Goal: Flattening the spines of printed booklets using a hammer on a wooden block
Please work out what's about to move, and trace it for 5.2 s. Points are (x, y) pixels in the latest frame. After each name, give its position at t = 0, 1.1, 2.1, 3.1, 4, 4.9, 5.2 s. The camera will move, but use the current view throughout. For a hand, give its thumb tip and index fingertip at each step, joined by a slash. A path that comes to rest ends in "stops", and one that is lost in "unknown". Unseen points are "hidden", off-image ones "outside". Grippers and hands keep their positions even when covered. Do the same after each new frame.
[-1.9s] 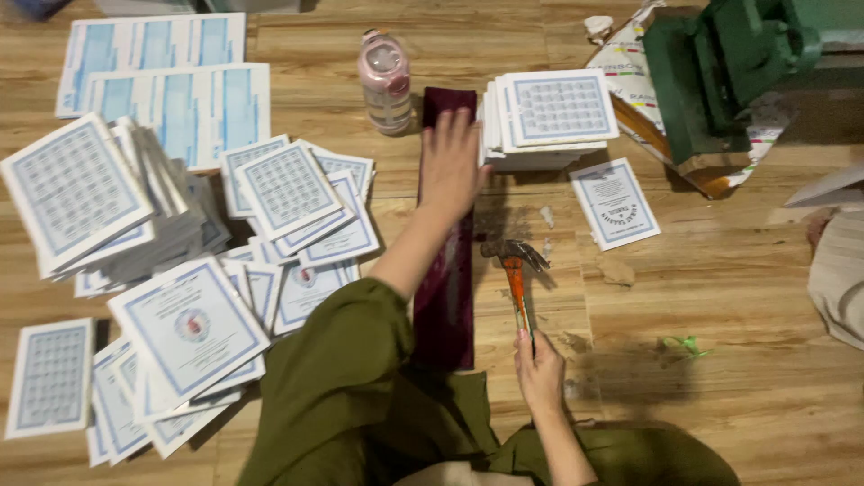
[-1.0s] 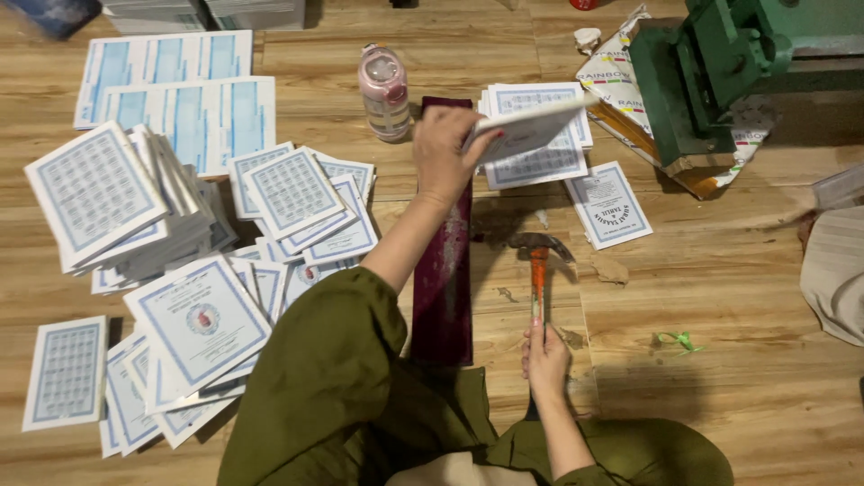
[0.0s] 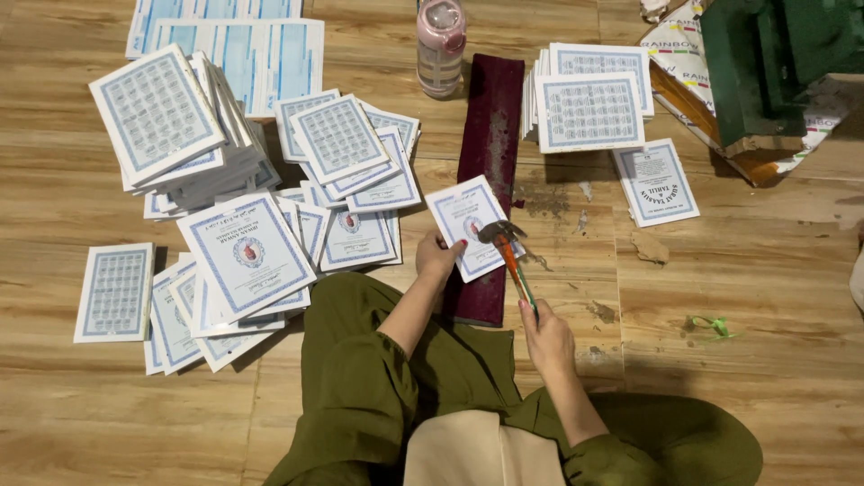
claw hammer with orange handle: (514, 267) (539, 239) (515, 218) (518, 273) (587, 260) (523, 278) (548, 248)
white booklet with blue border: (474, 227) (461, 223) (464, 228) (457, 216) (460, 228) (454, 215) (460, 215)
left hand: (465, 244)/(449, 242) (449, 246)/(430, 221) (451, 250)/(431, 227) (448, 238)/(427, 217) (422, 222)/(430, 232) (443, 228)/(423, 207) (452, 235)/(433, 206)
right hand: (522, 303)/(526, 317) (535, 282)/(539, 296) (520, 250)/(531, 270) (531, 309)/(542, 319) (585, 305)/(569, 321) (529, 314)/(539, 325) (552, 295)/(551, 305)

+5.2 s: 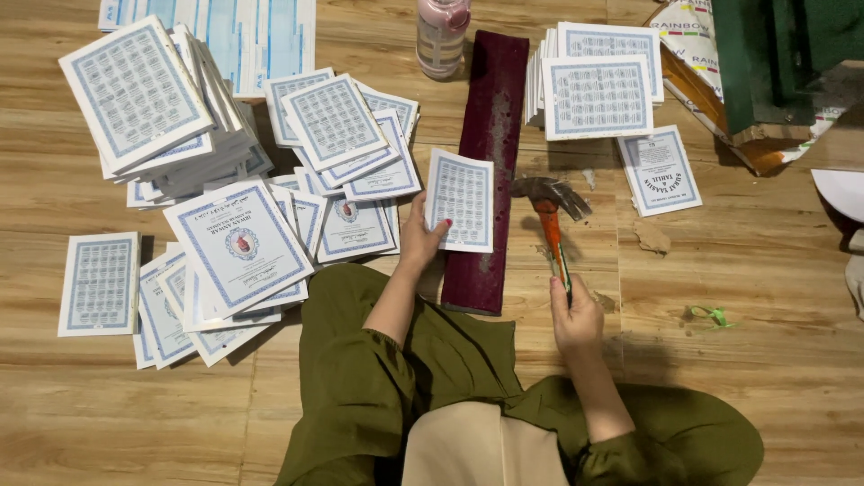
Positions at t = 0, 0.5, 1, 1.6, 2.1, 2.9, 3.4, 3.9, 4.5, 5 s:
claw hammer with orange handle: (552, 236) (534, 255) (522, 241) (541, 221) (523, 226) (516, 221) (552, 236) (574, 234) (560, 238) (550, 238)
white booklet with blue border: (460, 201) (462, 206) (462, 209) (464, 215) (465, 216) (465, 217) (332, 142) stops
white booklet with blue border: (598, 97) (598, 97) (598, 97) (598, 97) (598, 97) (598, 97) (598, 97) (602, 92) (475, 214) (472, 228)
left hand: (453, 222)/(432, 192) (450, 228)/(431, 199) (449, 230)/(432, 201) (453, 235)/(435, 206) (453, 236)/(433, 206) (453, 234)/(434, 207) (383, 126)/(346, 81) (562, 110)/(547, 109) (437, 238)/(449, 251) (449, 251)/(439, 247)
right hand: (555, 285)/(553, 294) (539, 292)/(538, 305) (528, 284)/(536, 298) (539, 267)/(540, 279) (527, 260)/(536, 275) (520, 254)/(533, 252) (556, 279)/(547, 295) (568, 271)/(558, 288) (560, 281)/(550, 298) (552, 279)/(544, 298)

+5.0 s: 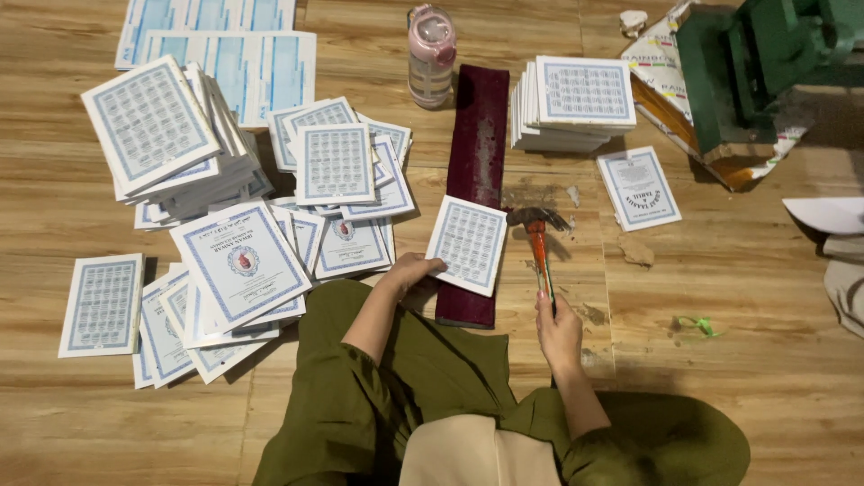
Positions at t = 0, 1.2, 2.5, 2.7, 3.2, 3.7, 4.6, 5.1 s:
claw hammer with orange handle: (540, 254) (533, 220) (509, 273) (522, 255) (523, 270) (510, 279) (519, 234) (525, 216)
white booklet with blue border: (466, 246) (459, 242) (455, 226) (454, 222) (453, 219) (451, 217) (455, 224) (454, 227)
left hand: (444, 269)/(435, 266) (449, 257)/(440, 255) (439, 248)/(429, 242) (435, 243)/(428, 238) (435, 242)/(428, 236) (435, 240)/(427, 235) (437, 247)/(428, 239) (434, 248)/(426, 241)
right hand: (543, 293)/(536, 312) (532, 260)/(535, 273) (512, 308)/(521, 321) (528, 298)/(532, 310) (529, 309)/(536, 323) (523, 313)/(533, 323) (525, 269)/(531, 290) (519, 251)/(526, 267)

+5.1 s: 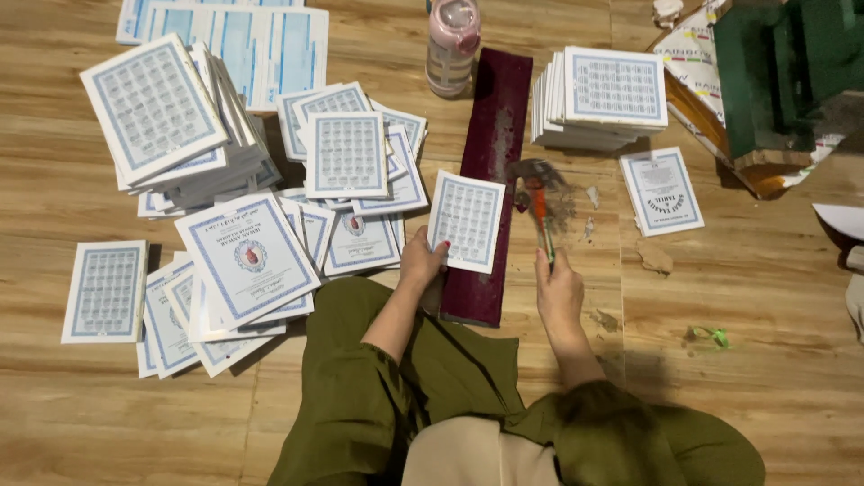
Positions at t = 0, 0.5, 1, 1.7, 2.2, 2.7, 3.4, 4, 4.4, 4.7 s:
claw hammer with orange handle: (543, 216) (575, 239) (567, 249) (574, 247) (583, 247) (560, 254) (526, 247) (531, 229) (544, 234) (528, 244)
white booklet with blue border: (466, 221) (364, 174) (377, 146) stops
white booklet with blue border: (616, 86) (616, 86) (616, 86) (608, 104) (566, 126) (463, 248) (465, 245) (465, 243) (459, 235) (461, 235)
left hand: (445, 243)/(436, 235) (340, 206)/(317, 189) (567, 125)/(590, 85) (586, 146)/(581, 147) (552, 154)/(576, 143) (462, 263)/(423, 240) (453, 255)/(442, 243) (454, 255)/(441, 240) (448, 244)/(434, 235) (446, 245)/(432, 233)
right hand: (535, 253)/(542, 269) (580, 279)/(569, 299) (569, 283)/(557, 300) (573, 280)/(559, 299) (581, 281)/(566, 298) (564, 295)/(553, 314) (527, 283)/(534, 299) (535, 272)/(536, 287) (543, 281)/(541, 294) (538, 284)/(540, 300)

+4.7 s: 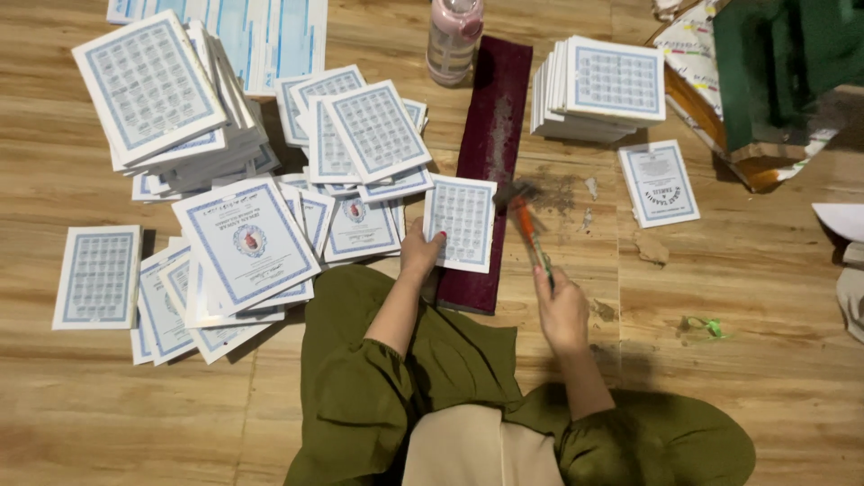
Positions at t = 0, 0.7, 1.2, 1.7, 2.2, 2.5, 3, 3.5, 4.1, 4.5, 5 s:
claw hammer with orange handle: (528, 231) (524, 256) (533, 239) (537, 246) (541, 253) (537, 248) (536, 267) (526, 244) (557, 216) (591, 256) (574, 253)
white booklet with blue border: (459, 223) (466, 227) (465, 217) (461, 204) (462, 205) (462, 204) (460, 204) (468, 215) (471, 222) (473, 227) (480, 237)
left hand: (444, 233)/(430, 221) (451, 238)/(439, 226) (457, 239)/(438, 223) (451, 225)/(440, 221) (451, 226)/(440, 222) (452, 227)/(439, 221) (450, 226)/(437, 220) (453, 238)/(443, 229) (468, 244)/(430, 208) (444, 267)/(462, 240) (473, 202)/(448, 194)
right hand: (537, 271)/(538, 288) (531, 294)/(537, 309) (537, 279)/(540, 296) (542, 289)/(546, 300) (543, 295)/(546, 306) (542, 291)/(547, 307) (543, 304)/(546, 313) (530, 281)/(536, 298) (563, 250)/(554, 269) (586, 288)/(569, 306) (572, 290)/(556, 309)

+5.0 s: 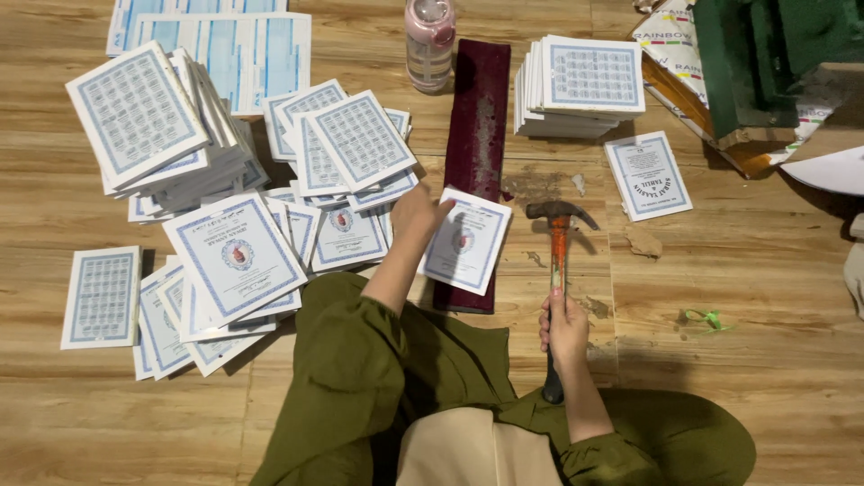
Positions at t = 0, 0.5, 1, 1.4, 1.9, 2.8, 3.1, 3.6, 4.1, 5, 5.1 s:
claw hammer with orange handle: (559, 251) (533, 258) (528, 249) (537, 225) (523, 230) (510, 231) (530, 219) (514, 250) (519, 247) (511, 261) (504, 256)
white booklet with blue border: (466, 240) (469, 247) (455, 232) (456, 230) (453, 229) (453, 229) (454, 226) (451, 218) (448, 211) stops
left hand: (456, 207)/(433, 200) (458, 260)/(437, 260) (449, 236)/(429, 232) (448, 237)/(430, 231) (442, 237)/(424, 229) (441, 236)/(424, 225) (441, 233)/(423, 222) (440, 228)/(423, 216) (438, 220)/(421, 208) stops
right hand: (559, 288)/(545, 309) (537, 290)/(529, 312) (533, 287)/(526, 306) (537, 268)/(533, 285) (520, 271)/(525, 278) (511, 267)/(519, 282) (527, 263)/(526, 275) (520, 290)/(526, 302) (530, 292)/(532, 305) (516, 298)/(526, 308) (521, 294)/(529, 306)

